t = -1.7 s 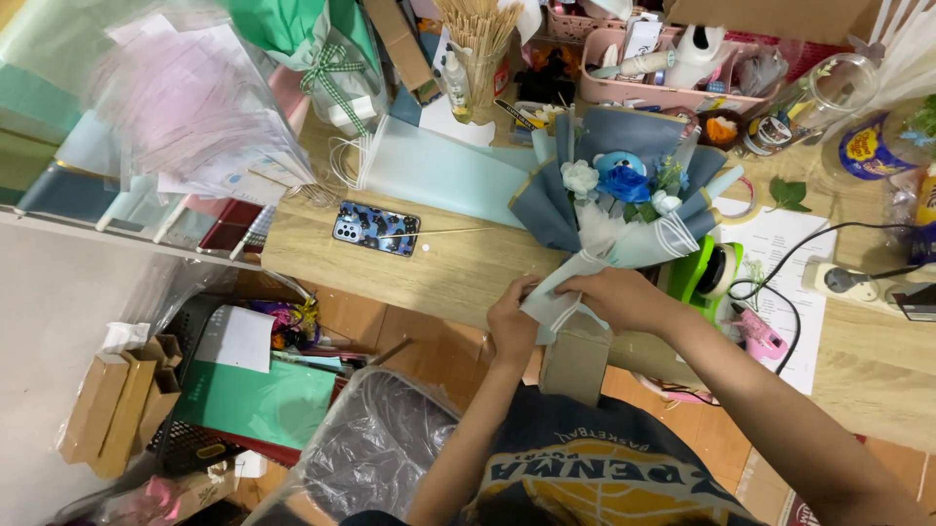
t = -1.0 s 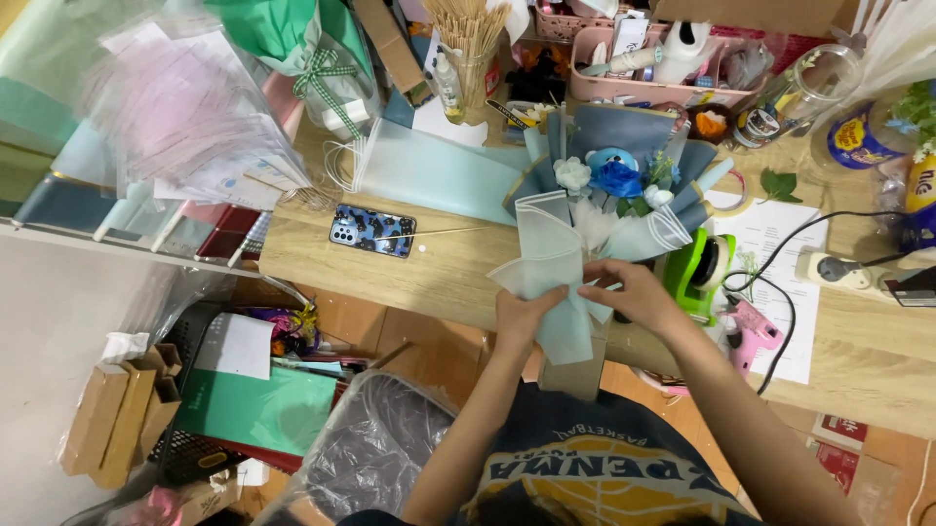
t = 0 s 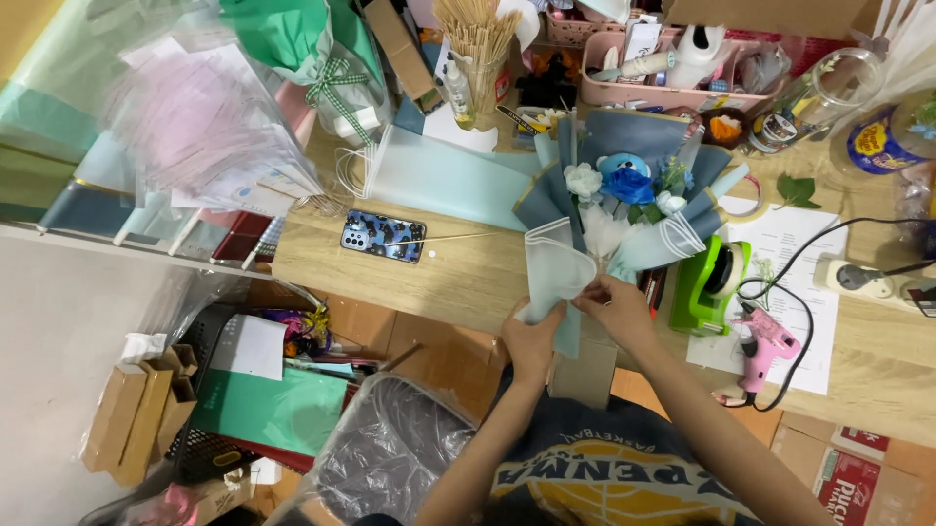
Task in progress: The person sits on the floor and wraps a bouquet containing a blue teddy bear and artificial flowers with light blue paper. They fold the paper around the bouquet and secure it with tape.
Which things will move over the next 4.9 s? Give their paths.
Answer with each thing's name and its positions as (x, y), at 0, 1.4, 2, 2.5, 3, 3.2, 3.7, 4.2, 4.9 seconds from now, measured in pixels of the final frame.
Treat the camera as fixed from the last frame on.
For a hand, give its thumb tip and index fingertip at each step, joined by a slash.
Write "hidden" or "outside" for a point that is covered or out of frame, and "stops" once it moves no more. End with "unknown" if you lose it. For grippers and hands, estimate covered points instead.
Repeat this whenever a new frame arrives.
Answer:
folded light blue wrapping paper: (557, 281) (563, 290) (563, 286) (566, 280) (573, 282) (567, 281) (585, 288) (588, 285) (571, 296)
left hand: (563, 301)/(552, 304) (582, 304)/(566, 303) (586, 303)/(565, 296) (570, 303)/(563, 307) (585, 309)/(574, 306) (580, 307)/(572, 307) (601, 307)/(589, 300) (597, 306)/(586, 302) (590, 315)/(573, 301)
right hand: (574, 304)/(581, 294) (575, 304)/(580, 293) (581, 300)/(586, 300) (579, 296)/(581, 299) (583, 297)/(583, 300) (585, 301)/(589, 303) (593, 309)/(599, 313) (599, 300)/(601, 312) (588, 317)/(594, 319)

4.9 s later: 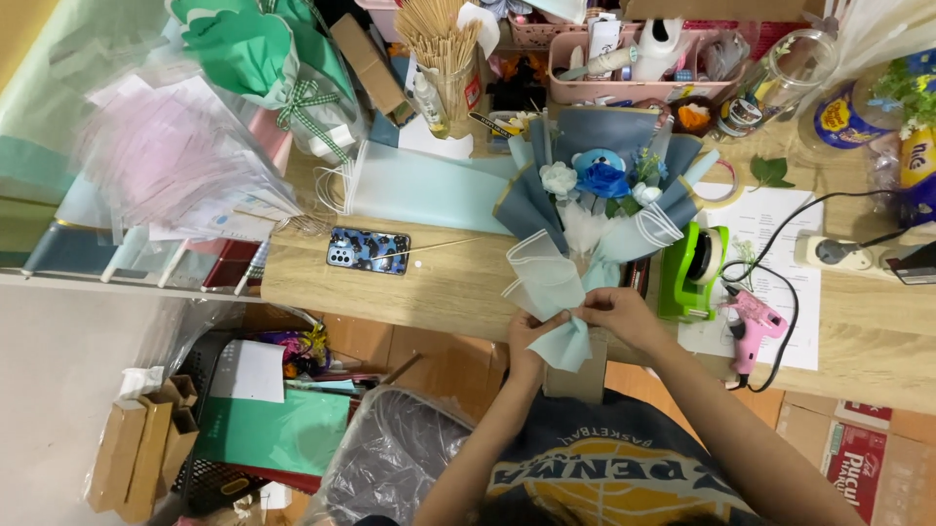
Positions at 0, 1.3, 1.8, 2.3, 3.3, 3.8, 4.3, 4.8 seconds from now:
folded light blue wrapping paper: (554, 294) (568, 247) (571, 250) (575, 251) (571, 253) (569, 248) (574, 248) (570, 262)
left hand: (574, 311)/(558, 298) (574, 266)/(558, 273) (593, 265)/(585, 227) (589, 248)/(573, 235) (564, 241)/(559, 231) (566, 274)/(537, 268) (569, 264)/(565, 263) (573, 271)/(562, 275)
right hand: (573, 313)/(578, 315) (577, 266)/(589, 267) (583, 277)/(590, 281) (564, 284)/(587, 268) (569, 279)/(584, 266) (571, 274)/(584, 265) (586, 275)/(589, 272) (585, 272)/(587, 271)

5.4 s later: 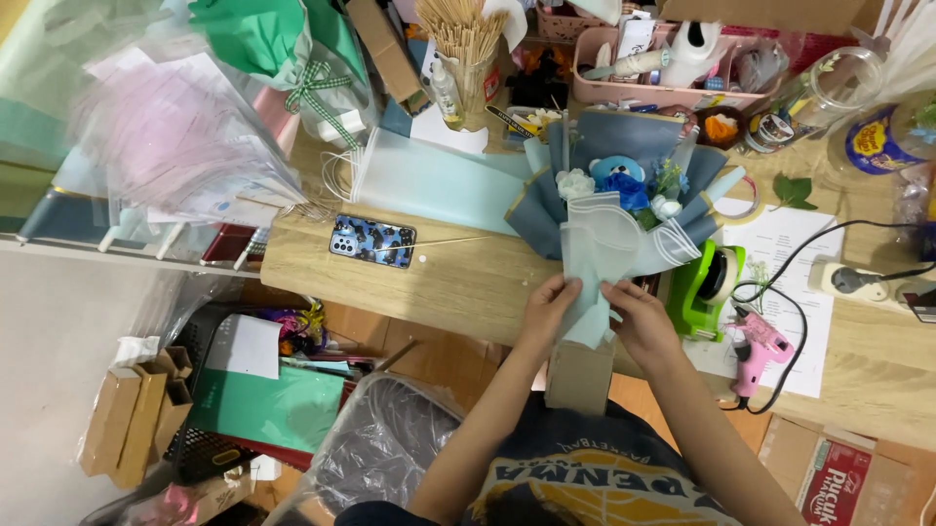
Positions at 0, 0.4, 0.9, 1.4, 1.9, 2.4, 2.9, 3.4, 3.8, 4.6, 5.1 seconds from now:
folded light blue wrapping paper: (595, 266) (603, 274) (604, 277) (593, 273) (592, 267) (598, 288) (599, 299) (626, 293) (620, 301) (580, 298) (567, 281)
left hand: (581, 280)/(583, 278) (594, 293)/(585, 285) (592, 296)/(588, 297) (587, 301)/(577, 302) (590, 295)/(562, 276) (587, 292)/(586, 283) (610, 282)/(607, 272) (624, 321)/(607, 295) (599, 312)/(594, 306) (602, 322)/(576, 319) (597, 270)/(580, 283)
right hand: (601, 283)/(604, 293) (598, 297)/(607, 301) (598, 299)/(601, 300) (586, 302)/(596, 314) (591, 288)/(590, 298) (597, 306)/(591, 299) (598, 321)/(595, 316) (617, 312)/(617, 309) (608, 319)/(612, 310) (588, 317)/(606, 328) (602, 331)/(598, 324)

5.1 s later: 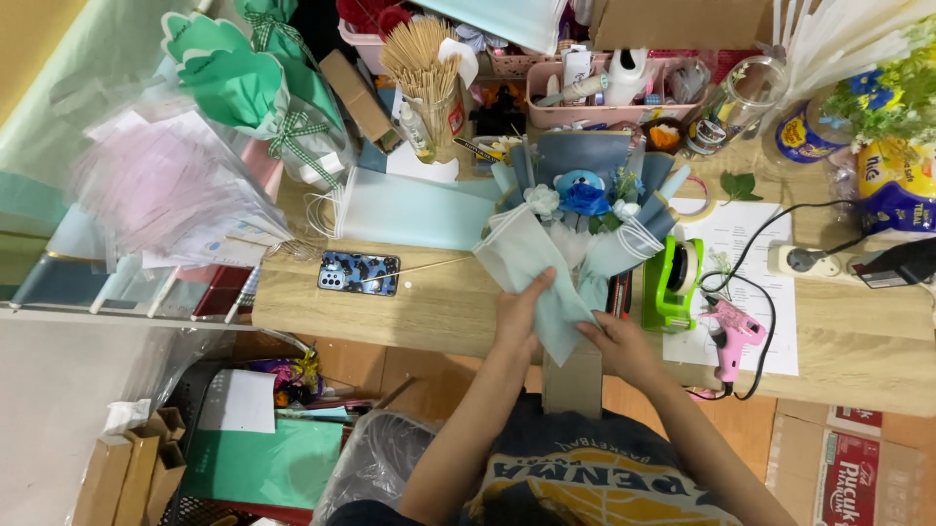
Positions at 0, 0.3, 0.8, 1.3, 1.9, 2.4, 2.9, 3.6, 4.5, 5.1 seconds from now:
folded light blue wrapping paper: (538, 281) (567, 281) (602, 300) (583, 294) (593, 332) (615, 379) (614, 380) (557, 353) (538, 361) (552, 343)
left hand: (560, 264)/(550, 280) (590, 281)/(568, 303) (629, 325)/(597, 301) (588, 316)/(569, 300) (577, 356)/(576, 329) (592, 405)/(592, 374) (569, 362)/(584, 348) (523, 327)/(540, 321) (517, 324)/(531, 324) (516, 325)/(533, 315)
right hand: (577, 325)/(573, 320) (624, 318)/(623, 289) (629, 321)/(634, 316) (605, 324)/(609, 321) (583, 351)/(591, 353) (606, 425)/(630, 432) (615, 414)/(639, 409) (558, 385)/(554, 364) (551, 396)/(528, 406) (551, 380)/(581, 348)

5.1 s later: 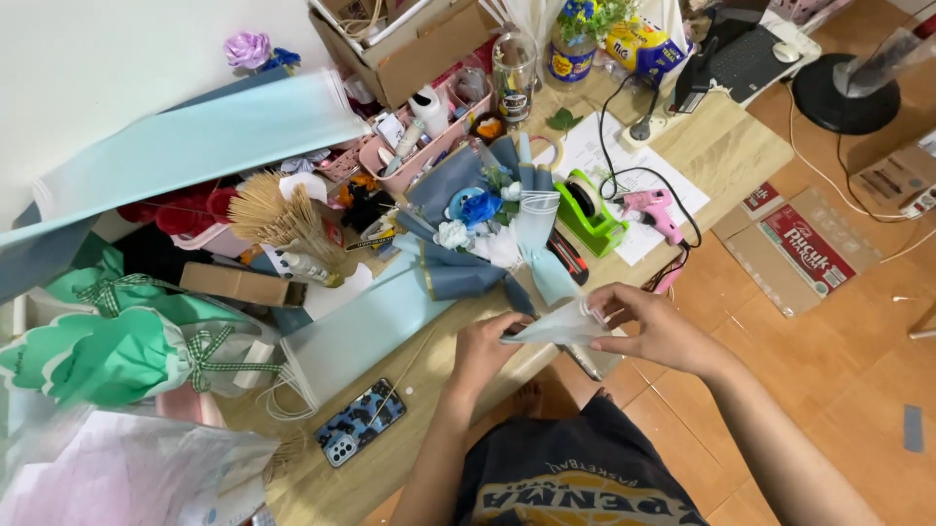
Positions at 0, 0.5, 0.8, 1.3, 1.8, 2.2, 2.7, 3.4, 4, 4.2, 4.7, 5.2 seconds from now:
folded light blue wrapping paper: (562, 324) (571, 315) (569, 313) (565, 315) (563, 322) (563, 323) (561, 323) (562, 328) (548, 306) (553, 305) (564, 304) (558, 315)
left hand: (524, 339)/(529, 319) (540, 339)/(539, 317) (539, 338)/(537, 315) (535, 341)/(534, 319) (533, 346)/(533, 326) (534, 345)/(538, 330) (531, 350)/(533, 329) (545, 356)/(539, 336) (568, 336)/(555, 327) (559, 336)/(550, 332) stops
right hand: (588, 348)/(584, 307) (588, 334)/(581, 302) (587, 331)/(580, 300) (569, 336)/(570, 331) (562, 350)/(549, 344) (555, 345)/(545, 347) (582, 343)/(570, 334) (566, 314)/(571, 326) (562, 335)/(570, 333) (569, 331)/(577, 328) (571, 326)/(575, 315) (559, 332)/(566, 325)

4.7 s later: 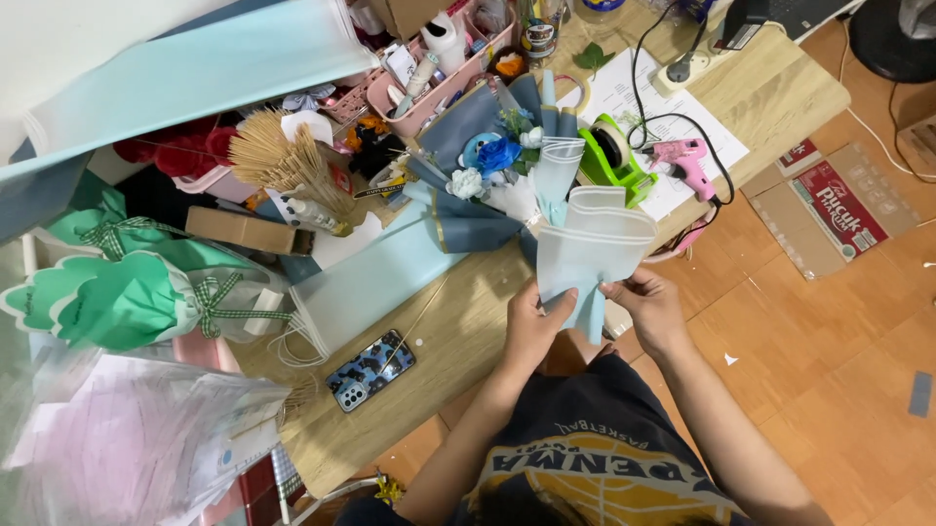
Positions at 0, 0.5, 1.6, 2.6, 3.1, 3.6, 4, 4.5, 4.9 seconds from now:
folded light blue wrapping paper: (589, 259) (581, 270) (529, 278) (533, 278) (546, 291) (549, 291) stops
left hand: (574, 289)/(569, 285) (574, 293)/(566, 283) (541, 315)/(532, 309) (527, 313)/(505, 328) (527, 318)/(516, 316) (531, 319)/(520, 318) (527, 318)/(521, 313) (535, 317)/(526, 310) (537, 316)/(529, 311)
right hand: (594, 282)/(600, 270) (581, 288)/(589, 281) (539, 307)/(545, 308) (550, 297)/(541, 257) (553, 329)/(542, 306) (556, 308)/(548, 301) (558, 305)/(553, 317) (556, 304)/(549, 307) (568, 290)/(558, 304)

